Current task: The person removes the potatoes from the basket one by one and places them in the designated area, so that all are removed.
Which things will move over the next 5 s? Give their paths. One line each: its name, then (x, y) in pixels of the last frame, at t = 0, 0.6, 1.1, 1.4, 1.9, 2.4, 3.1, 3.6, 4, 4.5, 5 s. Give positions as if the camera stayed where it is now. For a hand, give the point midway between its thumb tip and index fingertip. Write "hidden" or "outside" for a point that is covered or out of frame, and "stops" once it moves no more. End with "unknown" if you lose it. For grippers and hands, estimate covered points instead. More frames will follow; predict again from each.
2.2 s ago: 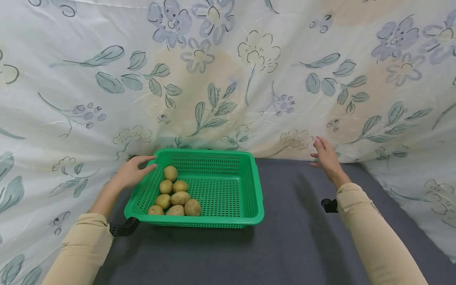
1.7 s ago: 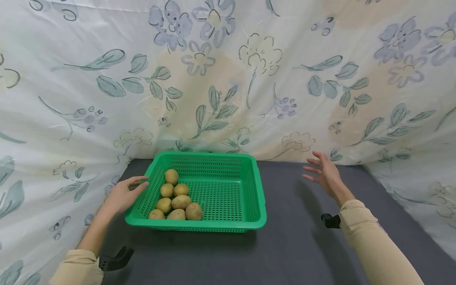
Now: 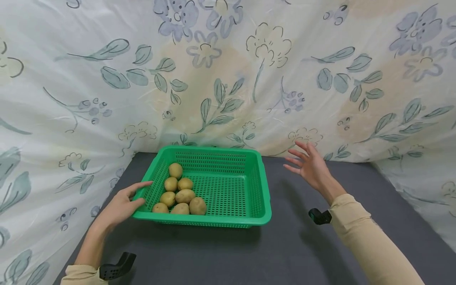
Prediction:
right hand: (303, 140) (275, 129) (254, 117) (240, 117) (216, 121) (205, 136) (195, 167) (194, 180) (195, 189) (193, 199) (195, 204)

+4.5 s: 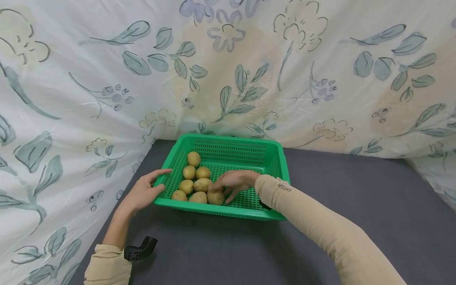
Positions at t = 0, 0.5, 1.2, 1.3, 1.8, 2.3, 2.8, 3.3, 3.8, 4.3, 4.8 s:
large brown potato: (216, 196) (216, 196) (216, 196) (216, 194) (222, 176) (227, 159) (236, 152) (252, 142) (273, 141) (289, 145) (302, 153)
right hand: (211, 190) (213, 196) (213, 194) (214, 192) (221, 173) (228, 154) (238, 147) (254, 137) (276, 136) (292, 140) (307, 149)

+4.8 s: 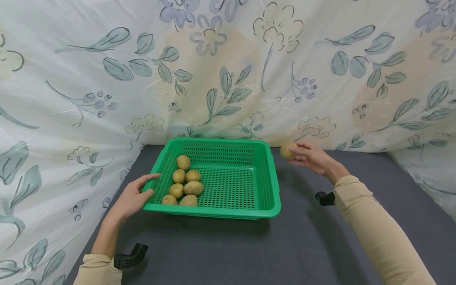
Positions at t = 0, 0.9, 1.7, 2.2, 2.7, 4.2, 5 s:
large brown potato: (289, 151) (286, 171) (285, 176) stops
right hand: (292, 147) (289, 167) (286, 171) (288, 168) (291, 163) (295, 137) (286, 123)

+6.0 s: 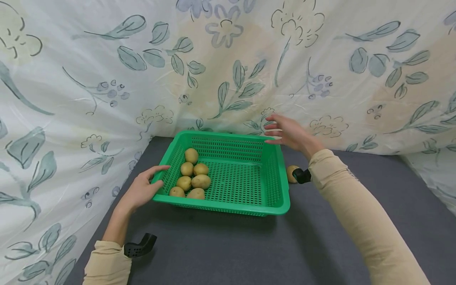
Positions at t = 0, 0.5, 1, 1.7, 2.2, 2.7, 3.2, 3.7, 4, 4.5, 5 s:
right hand: (270, 116) (254, 117) (237, 121) (229, 126) (221, 132) (216, 138) (208, 146) (202, 153) (199, 154) (196, 164) (195, 168)

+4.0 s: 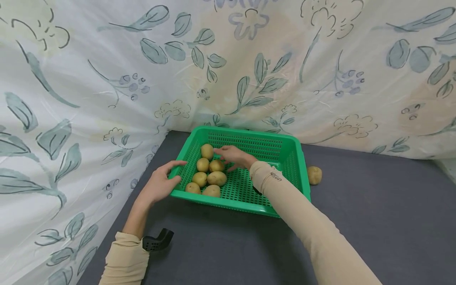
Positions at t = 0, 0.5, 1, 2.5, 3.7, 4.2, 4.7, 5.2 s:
small yellow potato: (217, 166) (217, 166) (217, 166) (233, 138) (257, 124) (273, 122) (296, 120) (317, 127)
right hand: (216, 151) (212, 161) (212, 164) (234, 132) (260, 117) (278, 115) (301, 113) (320, 122)

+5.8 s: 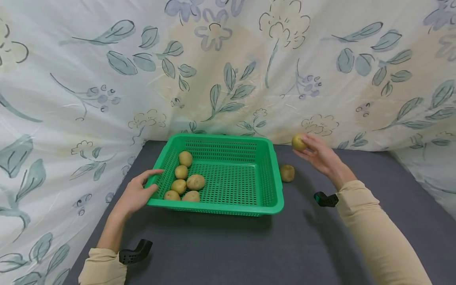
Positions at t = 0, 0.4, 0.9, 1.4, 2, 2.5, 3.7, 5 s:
small yellow potato: (299, 142) (307, 155) (310, 167) (306, 171) (304, 174) stops
right hand: (302, 137) (310, 148) (312, 163) (306, 166) (304, 168) (304, 169) (313, 164) (308, 162)

